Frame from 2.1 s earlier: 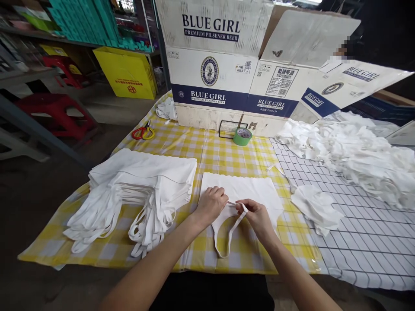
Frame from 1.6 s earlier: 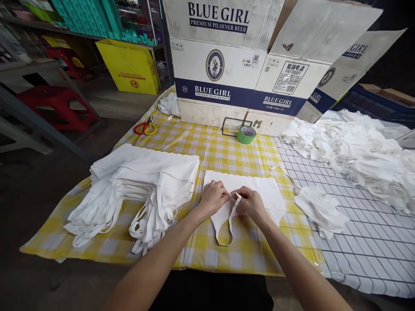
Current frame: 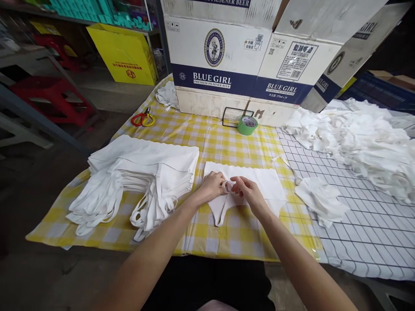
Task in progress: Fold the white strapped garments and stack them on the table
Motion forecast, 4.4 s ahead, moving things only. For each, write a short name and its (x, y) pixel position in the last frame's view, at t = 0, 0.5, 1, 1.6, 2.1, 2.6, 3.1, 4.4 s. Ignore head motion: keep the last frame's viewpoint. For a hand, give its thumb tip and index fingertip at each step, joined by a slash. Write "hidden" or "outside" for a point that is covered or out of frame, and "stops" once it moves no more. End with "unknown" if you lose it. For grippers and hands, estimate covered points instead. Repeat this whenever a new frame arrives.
white strapped camisole: (243, 179) (247, 186) (246, 185) (246, 184) (251, 183) (256, 184) (253, 184) (245, 192)
left hand: (229, 189)/(229, 190) (227, 190)/(231, 184) (252, 211)/(259, 209) (273, 219)/(281, 219) (272, 223)/(283, 226) (232, 219)/(227, 206) (239, 246)/(242, 254) (207, 171)/(201, 172)
right hand: (238, 179)/(232, 182) (245, 202)/(247, 204) (279, 222)/(280, 227) (294, 213)/(293, 217) (303, 217)/(299, 215) (307, 226)/(302, 223) (298, 251)/(289, 242) (276, 175)/(279, 177)

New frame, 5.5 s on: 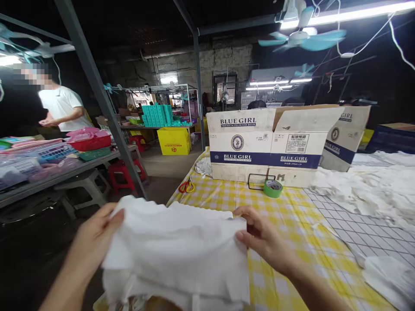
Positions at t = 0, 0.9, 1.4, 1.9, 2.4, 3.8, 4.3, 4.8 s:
white strapped camisole: (178, 255) (197, 223) (188, 222) stops
white strapped camisole: (391, 281) (391, 281) (391, 281) (402, 271) (308, 306) (305, 277) outside outside
left hand: (124, 212)/(124, 210) (171, 203)/(169, 206) unknown
right hand: (240, 231)/(235, 217) (231, 214)/(230, 208) (286, 231)/(284, 220) (381, 271)/(380, 279) (314, 282)/(302, 270) outside unknown

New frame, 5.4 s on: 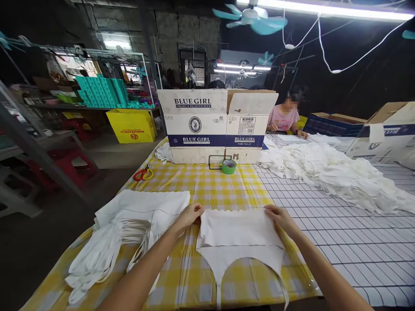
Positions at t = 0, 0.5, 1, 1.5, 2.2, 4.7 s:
white strapped camisole: (239, 235) (239, 236) (240, 210) (249, 217) (246, 240) (226, 213)
left hand: (207, 209)/(201, 213) (196, 219)/(192, 221) (192, 192)/(189, 193) (186, 195)/(180, 195) (192, 207)/(191, 208) (249, 230)/(252, 215)
right hand: (267, 210)/(265, 212) (293, 207)/(290, 213) (309, 196)/(307, 201) (325, 197)/(314, 180) (296, 205)/(297, 207) outside

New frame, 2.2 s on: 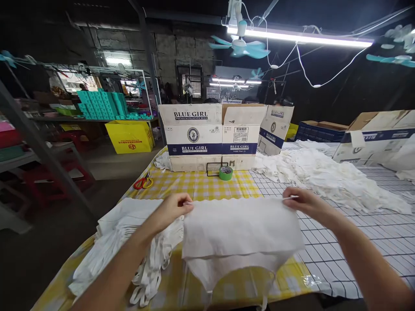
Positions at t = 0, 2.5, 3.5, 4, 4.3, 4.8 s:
white strapped camisole: (241, 235) (224, 215) (225, 211) (224, 211) stops
left hand: (193, 207)/(192, 209) (247, 231)/(249, 218) (267, 236)/(269, 252) (248, 223)/(249, 221) (243, 221)/(242, 221) (242, 218)/(244, 218)
right hand: (284, 202)/(285, 204) (367, 310)/(370, 306) (267, 238)/(261, 238) (265, 224)/(258, 221) (258, 220)/(254, 220) (252, 217)/(247, 217)

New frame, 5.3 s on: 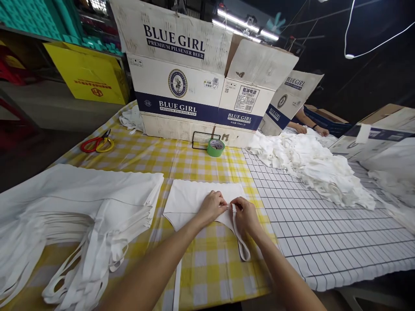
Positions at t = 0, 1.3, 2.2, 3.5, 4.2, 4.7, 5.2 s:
white strapped camisole: (204, 200) (204, 201) (207, 204) (201, 216) (201, 215) (203, 211) (207, 202)
left hand: (227, 207)/(228, 207) (228, 214)/(227, 209) (187, 238)/(194, 215) outside (201, 308)/outside (188, 255)/(190, 258) (193, 215)/(194, 216)
right hand: (238, 206)/(232, 207) (248, 216)/(237, 217) (239, 201)/(238, 191) outside (216, 301)/(202, 280) (206, 259)/(198, 260) (206, 220)/(202, 219)

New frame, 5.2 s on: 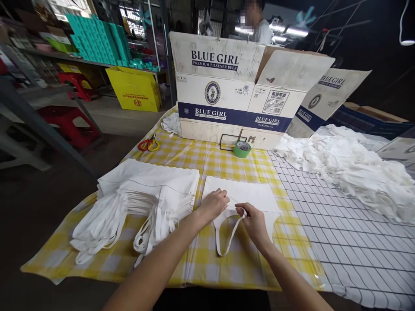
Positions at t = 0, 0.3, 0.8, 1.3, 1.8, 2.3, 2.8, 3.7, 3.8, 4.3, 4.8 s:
white strapped camisole: (240, 194) (240, 193) (240, 191) (240, 191) (239, 191) (240, 192) (241, 198) (237, 196) (237, 196) (242, 194) (250, 195)
left hand: (227, 205)/(227, 206) (229, 200)/(228, 202) (228, 199)/(229, 201) (227, 199)/(228, 201) (228, 199)/(228, 203) (227, 200)/(227, 203) (223, 202)/(229, 201) (212, 182)/(207, 180) (211, 181)/(208, 180) (212, 176)/(213, 174) (269, 191)/(266, 191)
right hand: (241, 210)/(236, 208) (239, 205)/(235, 205) (238, 202)/(231, 201) (236, 201)/(231, 201) (236, 202)/(229, 201) (230, 199)/(227, 202) (230, 213)/(226, 211) (271, 187)/(272, 188) (270, 187)/(272, 189) (276, 185)/(272, 183) (272, 190)/(277, 192)

